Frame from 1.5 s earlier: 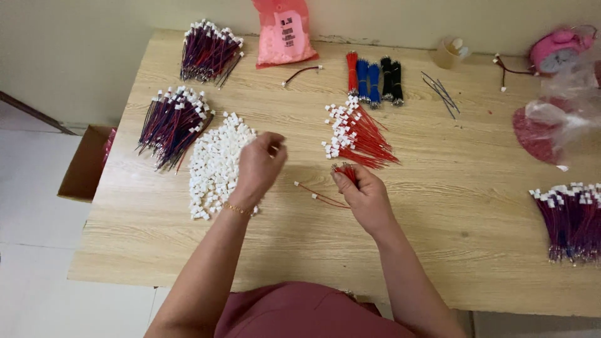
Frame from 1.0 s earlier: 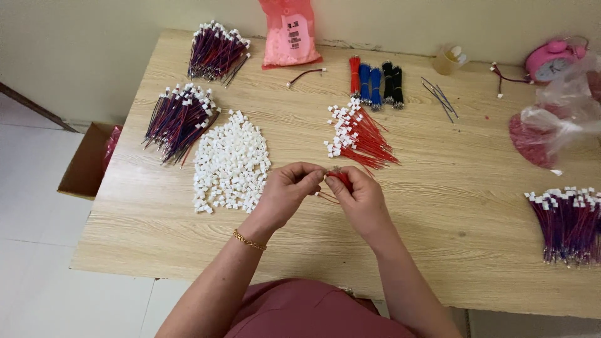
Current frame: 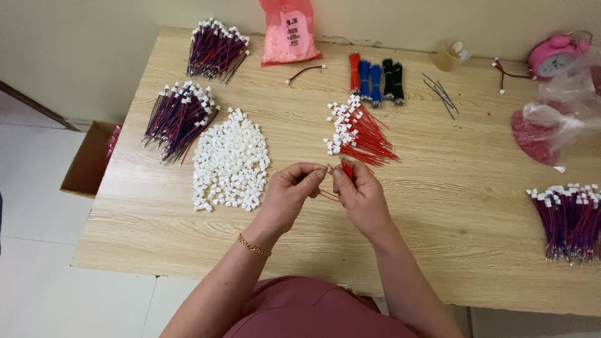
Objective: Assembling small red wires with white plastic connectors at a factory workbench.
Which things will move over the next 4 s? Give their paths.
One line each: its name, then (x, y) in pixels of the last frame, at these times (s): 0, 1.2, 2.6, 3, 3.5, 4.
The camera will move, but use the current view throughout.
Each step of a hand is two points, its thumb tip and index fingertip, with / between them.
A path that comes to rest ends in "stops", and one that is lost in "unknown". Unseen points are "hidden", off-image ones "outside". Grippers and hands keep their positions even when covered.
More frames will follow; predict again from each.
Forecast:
bundle of red wires: (347, 169) (341, 183) (341, 181) (342, 182) (337, 183) (372, 163)
left hand: (322, 173)/(324, 169) (313, 168)/(319, 167) (316, 169)/(324, 168) (321, 178)/(323, 169) (320, 183)/(322, 177) (274, 170)/(275, 160)
right hand: (337, 171)/(333, 178) (329, 181)/(333, 182) (333, 182)/(338, 180) (335, 186)/(339, 183) (327, 187)/(331, 184) (363, 164)/(356, 166)

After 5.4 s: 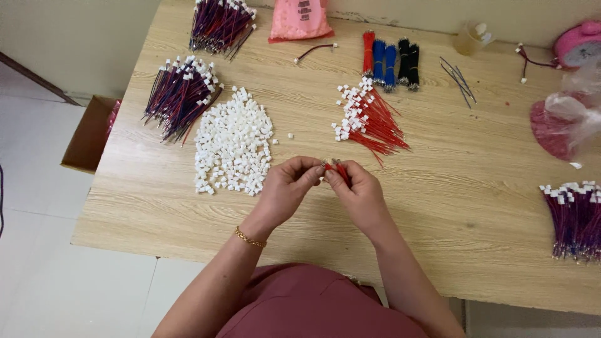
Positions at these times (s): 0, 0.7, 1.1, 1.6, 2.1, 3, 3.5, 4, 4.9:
bundle of red wires: (340, 171) (343, 172) (341, 173) (339, 174) (337, 175) (359, 158) (348, 166) (352, 166) (345, 170)
left hand: (323, 169)/(324, 165) (310, 161)/(321, 160) (311, 164)/(321, 162) (314, 165)/(324, 160) (316, 166)/(322, 163) (291, 141)/(292, 139) (326, 159)/(330, 153) (313, 157)/(322, 155) (316, 156)/(325, 156)
right hand: (326, 170)/(327, 173) (330, 172)/(332, 173) (328, 174)/(335, 176) (332, 176)/(337, 175) (330, 176)/(334, 176) (353, 159)/(347, 164) (337, 166)/(338, 170) (337, 169)/(337, 170) (332, 172)/(337, 176)

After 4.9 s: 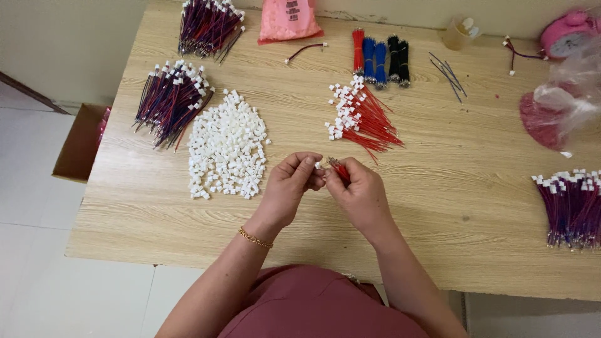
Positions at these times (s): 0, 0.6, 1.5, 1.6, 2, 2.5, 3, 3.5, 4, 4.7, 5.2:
bundle of red wires: (341, 170) (337, 173) (338, 166) (346, 163) (359, 158) (345, 165) (350, 167) (345, 167) (343, 169) (343, 170) (354, 163)
white plastic connector: (317, 165) (318, 166) (321, 168) (318, 165) (307, 155) stops
left hand: (311, 158)/(320, 157) (311, 159)/(319, 158) (320, 167)/(323, 162) (314, 168)/(314, 159) (266, 147)/(268, 146) (315, 164)/(321, 159) (318, 163)/(321, 156) (313, 164)/(317, 155) (315, 167)/(319, 159) (317, 168)/(321, 161) (317, 172)/(322, 166)
right hand: (328, 173)/(332, 177) (327, 170)/(333, 176) (330, 168)/(333, 175) (337, 165)/(336, 173) (353, 158)/(347, 161) (337, 166)/(336, 176) (334, 170)/(334, 169) (332, 168)/(333, 172) (332, 169)/(335, 173) (333, 171)/(334, 176) (343, 160)/(341, 170)

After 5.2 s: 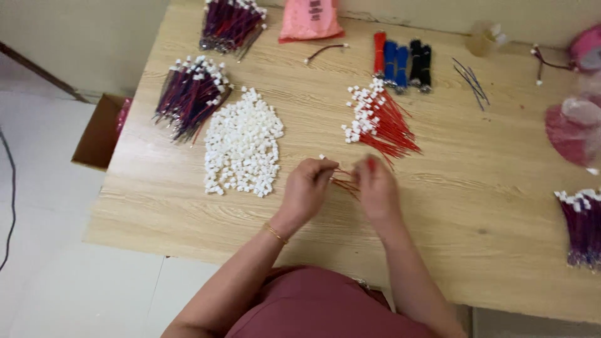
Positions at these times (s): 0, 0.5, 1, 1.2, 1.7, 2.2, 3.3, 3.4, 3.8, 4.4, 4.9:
bundle of red wires: (371, 165) (383, 161) (362, 170) (360, 170) (357, 173) (352, 173) (371, 159) (365, 162) (349, 168) (350, 171) (353, 165)
left hand: (332, 172)/(337, 166) (276, 169)/(275, 167) (320, 168)/(317, 157) (327, 164)/(326, 156) (324, 166)/(329, 156) (326, 168)/(329, 160) (274, 157)/(271, 155) (279, 159)/(275, 155) (330, 164)/(333, 157) stops
right hand: (359, 161)/(357, 172) (374, 157)/(367, 161) (344, 170)/(346, 171) (341, 172)/(344, 169) (342, 173)/(344, 175) (341, 174)/(345, 177) (363, 158)/(358, 159) (358, 160)/(354, 165) (339, 165)/(339, 174) (339, 169)/(337, 177) (345, 161)/(340, 166)

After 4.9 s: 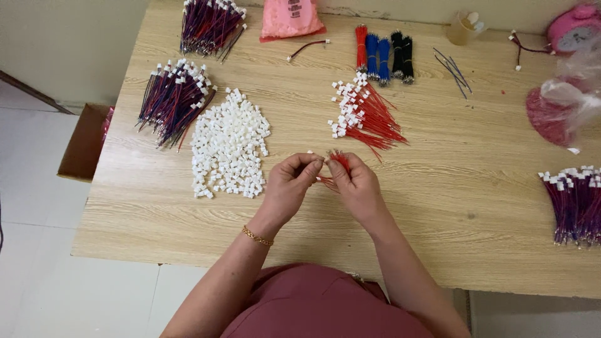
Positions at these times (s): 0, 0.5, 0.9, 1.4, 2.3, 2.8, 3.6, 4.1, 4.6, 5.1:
bundle of red wires: (340, 161) (348, 162) (348, 162) (346, 163) (339, 172) (332, 173) (343, 161) (356, 156) (338, 162) (333, 166)
left hand: (320, 163)/(321, 159) (313, 164)/(314, 151) (315, 165)/(317, 154) (307, 160)/(314, 153) (306, 158)/(315, 166) (312, 155)/(316, 169) (320, 158)/(314, 165) (269, 153)/(267, 152) (301, 163)/(306, 154) (323, 165)/(320, 162)
right hand: (331, 158)/(327, 163) (330, 165)/(331, 163) (329, 164)/(330, 162) (326, 167)/(326, 166) (325, 172)/(329, 172) (325, 172)/(328, 171) (334, 161)/(331, 166) (348, 156)/(341, 155) (331, 164)/(329, 173) (321, 167)/(318, 172)

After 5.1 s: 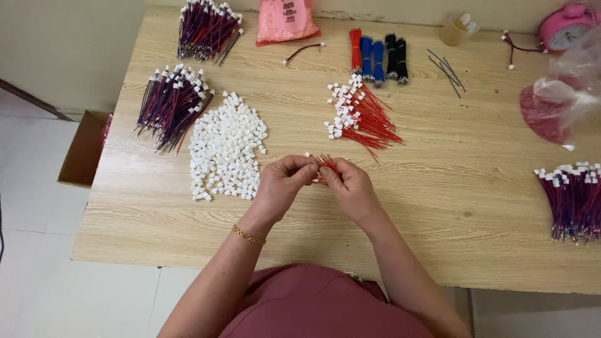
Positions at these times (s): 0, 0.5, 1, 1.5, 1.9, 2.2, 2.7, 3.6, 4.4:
bundle of red wires: (329, 165) (335, 164) (338, 164) (336, 167) (330, 172) (329, 172) (349, 158) (337, 165) (340, 169)
white plastic connector: hidden hidden hidden hidden hidden hidden hidden (296, 156) (311, 165)
left hand: (319, 165)/(316, 162) (317, 164)/(317, 160) (310, 166)/(311, 154) (310, 166)/(310, 154) (314, 168)/(312, 157) (316, 170)/(315, 161) (260, 152)/(263, 147) (301, 162)/(297, 152) (308, 167)/(311, 158)
right hand: (316, 167)/(314, 172) (324, 164)/(324, 168) (323, 171)/(325, 167) (323, 169)/(327, 167) (321, 177)/(325, 169) (318, 173)/(323, 169) (339, 157)/(333, 159) (323, 169)/(323, 170) (325, 171)/(326, 169)

